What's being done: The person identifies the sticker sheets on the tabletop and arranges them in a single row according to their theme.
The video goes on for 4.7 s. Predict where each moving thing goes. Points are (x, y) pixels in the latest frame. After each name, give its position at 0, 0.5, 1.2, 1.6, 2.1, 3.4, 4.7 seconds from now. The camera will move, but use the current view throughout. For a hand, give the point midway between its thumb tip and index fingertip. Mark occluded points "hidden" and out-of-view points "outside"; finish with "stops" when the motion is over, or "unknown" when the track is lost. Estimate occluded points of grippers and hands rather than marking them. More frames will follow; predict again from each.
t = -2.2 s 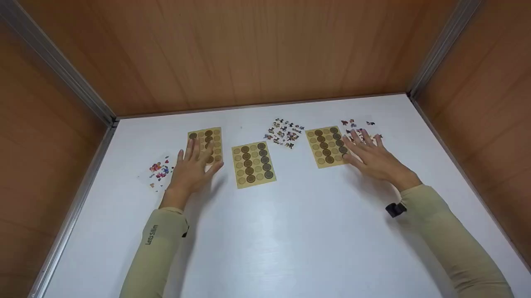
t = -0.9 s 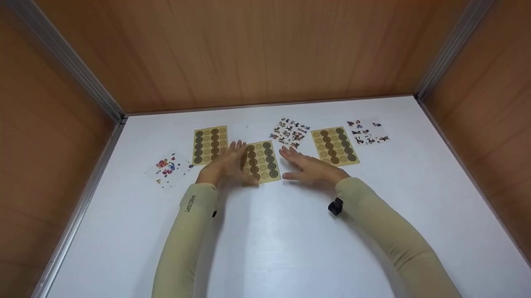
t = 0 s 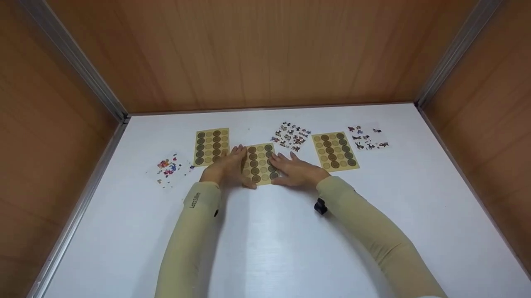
left hand: (247, 166) (248, 166) (246, 164) (247, 164) (247, 163) (244, 156) (241, 156)

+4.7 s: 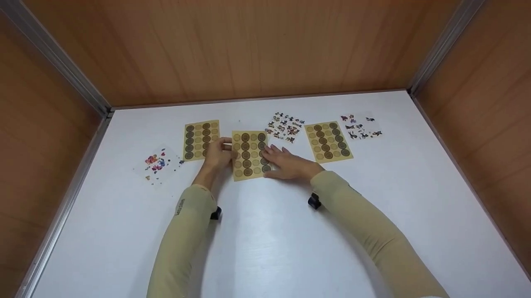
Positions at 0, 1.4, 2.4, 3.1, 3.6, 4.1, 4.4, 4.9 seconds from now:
tan sheet of round stickers: (251, 155) (258, 157) (257, 164) (242, 174) (222, 184) (208, 191) (206, 195) (201, 195)
left hand: (232, 149) (237, 150) (236, 157) (223, 165) (204, 172) (190, 180) (186, 185) (182, 186)
right hand: (259, 163) (269, 145) (268, 158) (254, 169) (234, 181) (221, 185) (219, 185) (214, 182)

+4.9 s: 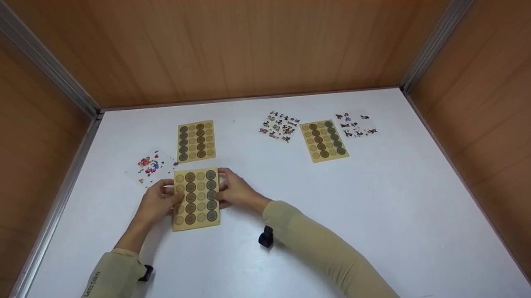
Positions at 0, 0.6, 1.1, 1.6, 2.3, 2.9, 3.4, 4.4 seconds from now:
left hand: (177, 189) (177, 192) (176, 193) (176, 193) (177, 192) (177, 191) (175, 189) (176, 146)
right hand: (210, 184) (209, 184) (207, 184) (205, 186) (204, 192) (206, 189) (205, 188) (218, 154)

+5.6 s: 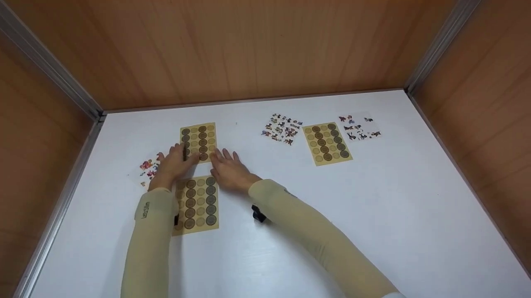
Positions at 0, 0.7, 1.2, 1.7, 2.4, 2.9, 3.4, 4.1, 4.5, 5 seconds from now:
tan sheet of round stickers: (198, 143) (202, 143) (202, 144) (204, 144) (227, 146) (234, 150) (236, 151) (237, 150) stops
left hand: (187, 148) (192, 149) (193, 150) (196, 149) (217, 152) (222, 153) (227, 151) (229, 151) stops
right hand: (208, 162) (210, 165) (211, 165) (215, 162) (227, 153) (238, 155) (241, 158) unknown

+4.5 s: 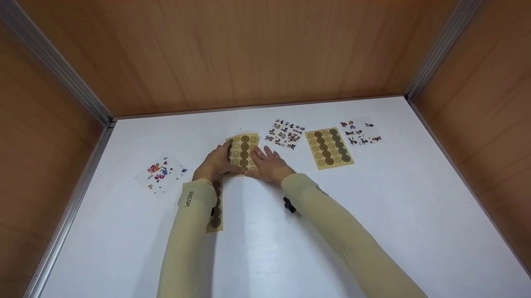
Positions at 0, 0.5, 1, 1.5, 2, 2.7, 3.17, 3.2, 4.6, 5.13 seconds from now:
tan sheet of round stickers: (242, 153) (244, 153) (246, 154) (247, 154) (246, 153) (245, 151) (245, 149) (245, 150) (247, 159) (251, 163)
left hand: (234, 156) (237, 157) (240, 159) (237, 154) (234, 142) (233, 142) (238, 147) (238, 147) (236, 154) (231, 159)

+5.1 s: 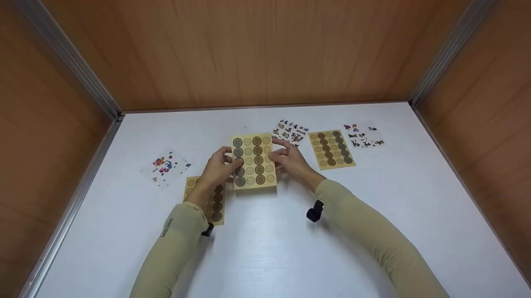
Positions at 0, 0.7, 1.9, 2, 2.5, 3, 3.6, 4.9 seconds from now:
tan sheet of round stickers: (254, 161) (257, 174) (253, 185) (252, 187) (251, 191) (251, 194) stops
left hand: (235, 156) (238, 169) (233, 179) (233, 180) (232, 183) (233, 188) (236, 193) (236, 202)
right hand: (265, 149) (271, 162) (265, 184) (264, 185) (262, 188) (262, 192) (259, 198) (258, 199)

